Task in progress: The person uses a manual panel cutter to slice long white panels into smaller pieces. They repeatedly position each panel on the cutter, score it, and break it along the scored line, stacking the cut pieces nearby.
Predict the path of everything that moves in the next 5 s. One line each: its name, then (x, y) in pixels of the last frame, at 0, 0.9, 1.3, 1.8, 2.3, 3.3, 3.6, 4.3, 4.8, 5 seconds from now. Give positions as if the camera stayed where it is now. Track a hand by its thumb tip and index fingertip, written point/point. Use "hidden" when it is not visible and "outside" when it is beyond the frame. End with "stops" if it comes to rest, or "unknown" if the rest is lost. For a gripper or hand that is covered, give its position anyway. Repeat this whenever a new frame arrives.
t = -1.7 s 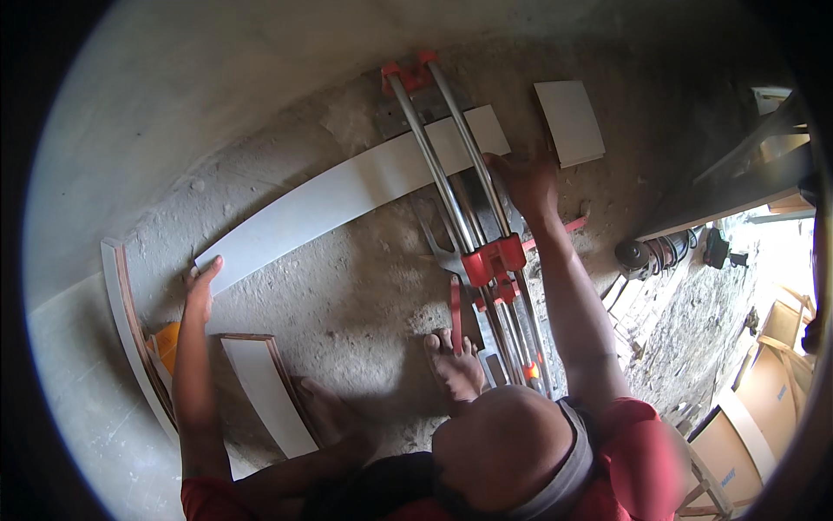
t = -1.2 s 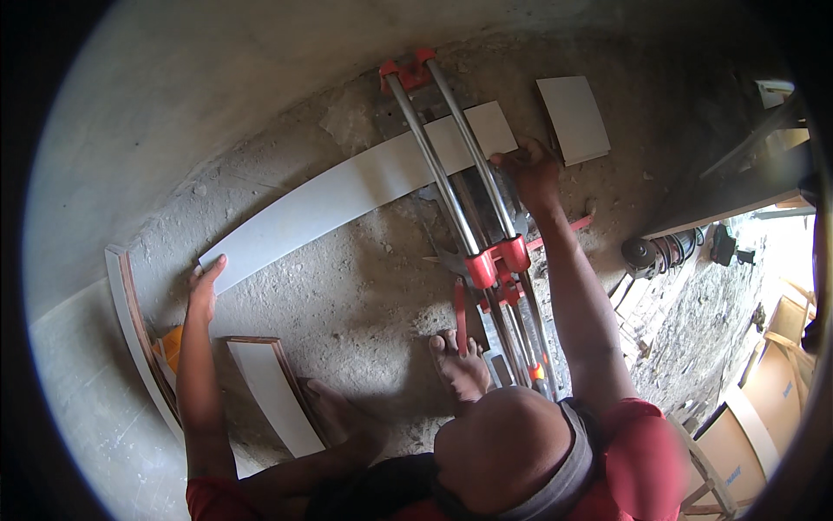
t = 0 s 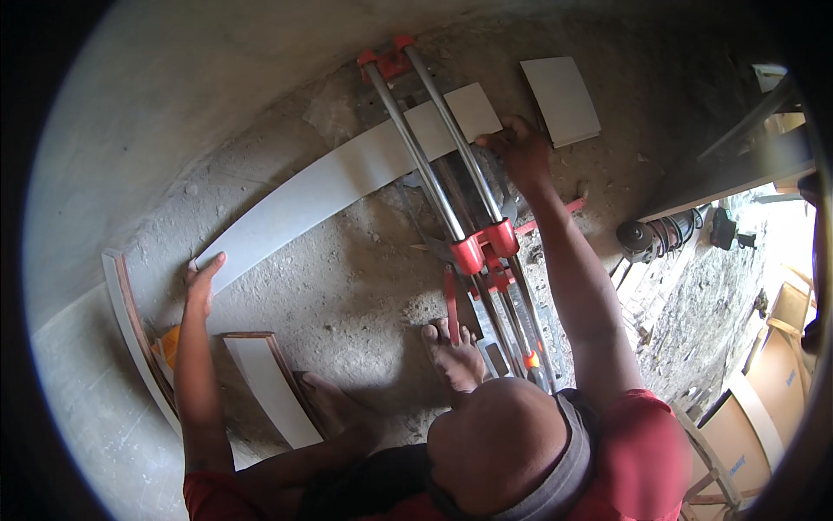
tile cutter sliding lever with orange and black grip: (531, 361) (531, 361) (531, 361) (531, 361) (531, 361) (535, 365) (539, 377) (528, 348) (504, 288) (504, 287)
right hand: (478, 140)/(496, 125) (479, 144)/(494, 130) (488, 142)/(512, 123) (550, 411)/(554, 406) (549, 412)/(551, 404) (529, 404)/(551, 394) (533, 394)/(550, 371) (529, 366)/(544, 333) (519, 311)/(530, 278) (517, 304)/(526, 274)

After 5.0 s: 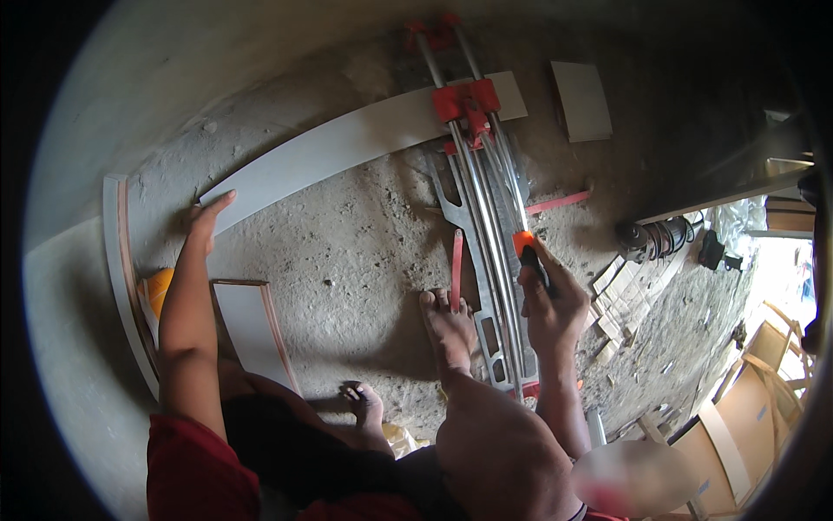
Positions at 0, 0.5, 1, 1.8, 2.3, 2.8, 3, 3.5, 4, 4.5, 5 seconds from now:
tile cutter sliding lever with orange and black grip: (525, 242) (524, 240) (530, 240) (529, 235) (523, 242) (524, 242) (524, 241) (524, 241) (512, 181) (512, 151) (514, 173)
right hand: (528, 268)/(537, 244) (530, 266)/(536, 242) (537, 270)/(545, 246) (538, 264)/(545, 241) (530, 267)/(539, 244) (530, 270)/(534, 254) (529, 270)/(534, 253) (531, 267)/(537, 247) (513, 204)/(516, 190) (527, 178)/(532, 155) (514, 218)/(516, 205)

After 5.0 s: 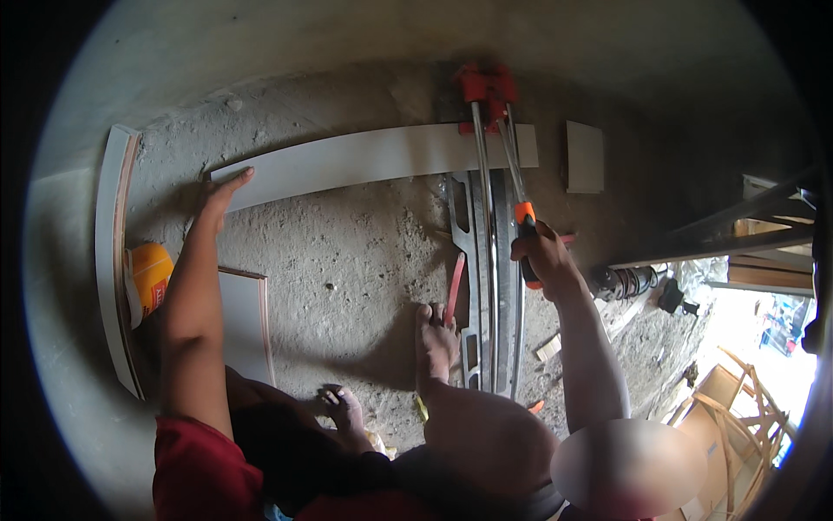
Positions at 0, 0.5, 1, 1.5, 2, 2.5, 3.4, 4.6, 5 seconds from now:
long white tile panel: (370, 155) (368, 156) (359, 156) (346, 161) (344, 162) (343, 162) (238, 298) (245, 351) (247, 352)
tile cutter sliding lever with orange and black grip: (523, 214) (525, 212) (515, 352) (506, 345) stops
small white tile offcut: hidden hidden (511, 145) (511, 145) (597, 161) (591, 156) stops
left hand: (252, 176)/(222, 178) (255, 173)/(228, 174) (249, 176)/(225, 178) (246, 178)/(216, 180) (246, 179)/(218, 185) (240, 177)/(207, 188) (206, 352)/(201, 350) (263, 425)/(267, 426) (262, 419)/(269, 423)
right hand: (518, 252)/(517, 241) (516, 250)/(519, 237) (508, 380)/(514, 366) (523, 151)/(527, 157) (618, 171)/(616, 171) (595, 174)/(596, 167) (307, 265)/(284, 240) (247, 292)/(245, 257) (252, 289)/(251, 258)

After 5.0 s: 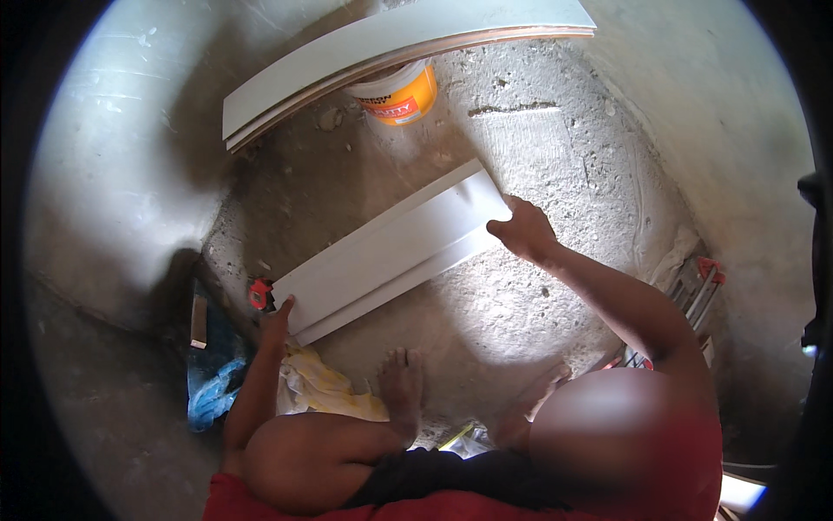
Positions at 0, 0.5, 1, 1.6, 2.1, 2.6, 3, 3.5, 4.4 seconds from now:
long white tile panel: (391, 35) (391, 35) (387, 35) (427, 66) (574, 236) (604, 242) (585, 231) (617, 244) (624, 243)
left hand: (292, 302)/(286, 308) (218, 158)/(227, 131) (236, 104)/(236, 119) (218, 144)/(227, 141) (361, 141)/(366, 130) (490, 124)/(482, 117) (527, 129)/(520, 123) (529, 126)/(518, 120) (552, 144)/(518, 111)
right hand: (493, 223)/(505, 201) (543, 172)/(562, 149) (576, 8)/(594, 23) (635, 81)/(634, 80) (661, 308)/(656, 298) (647, 322)/(651, 309) (638, 320)/(637, 302) (663, 338)/(661, 340) (667, 332)/(669, 334)

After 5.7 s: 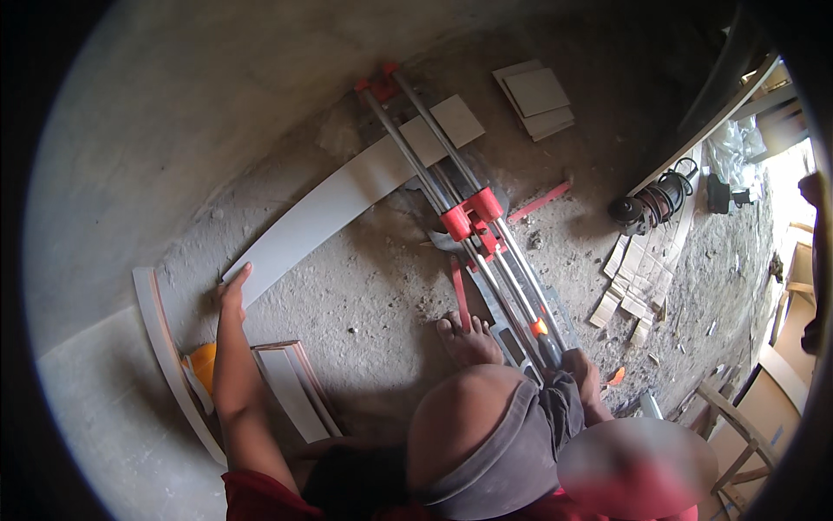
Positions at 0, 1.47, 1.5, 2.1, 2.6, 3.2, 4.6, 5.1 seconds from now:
tile cutter sliding lever with orange and black grip: (539, 328) (508, 249) (508, 249) (505, 249) (509, 250) (507, 249) (480, 201) (462, 168)
right hand: (552, 372)/(565, 360) (517, 284)/(524, 254) (517, 285)/(524, 256) (514, 280)/(512, 250) (520, 281)/(518, 250) (518, 280)/(515, 251) (491, 233)/(485, 204) (481, 196)/(475, 159)

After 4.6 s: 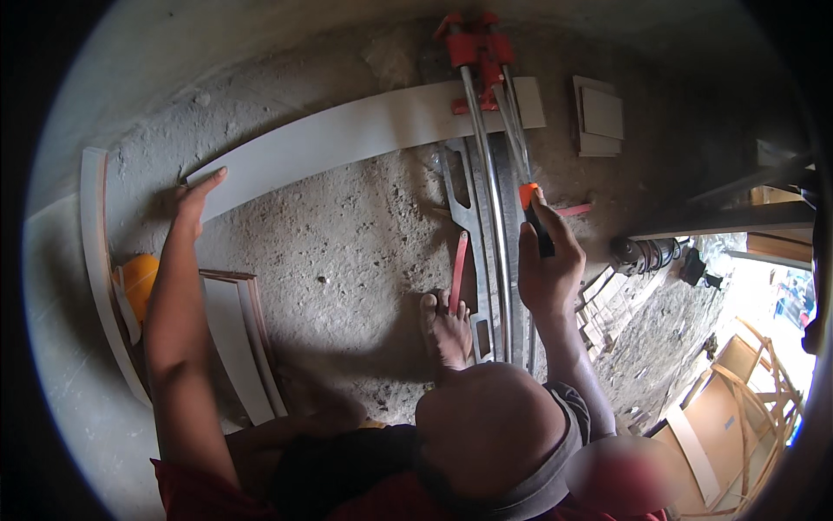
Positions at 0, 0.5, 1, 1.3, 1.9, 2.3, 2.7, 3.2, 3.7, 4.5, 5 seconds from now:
long white tile panel: (358, 132) (354, 127) (358, 128) (355, 129) (335, 136) (331, 136) (331, 136) (327, 141) (326, 143) (251, 340) (266, 338)
tile cutter sliding lever with orange and black grip: (530, 195) (541, 160) (533, 172) (530, 176) (552, 238) (522, 314) (522, 314) (522, 314) hidden hidden hidden
small white tile offcut: hidden hidden hidden hidden (528, 102) (528, 102) (522, 100) (611, 118) (615, 120) hidden hidden
left hand: (225, 175)/(201, 183) (228, 173)/(209, 175) (229, 171)/(198, 179) (230, 170)/(201, 178) (230, 171)/(207, 179) (228, 171)/(209, 177) (226, 172)/(205, 177) (225, 173)/(201, 181) (229, 181)/(204, 188) (259, 417)/(259, 420) (277, 428)/(279, 431)
right hand: (529, 231)/(535, 201) (551, 197)/(557, 157) (526, 202)/(536, 192) (525, 202)/(520, 210) (542, 272)/(550, 256) (556, 269)/(548, 268) (531, 109)/(533, 111) (626, 134)/(625, 137) (384, 151)/(375, 150) (247, 343)/(261, 334) (263, 372)/(273, 364)

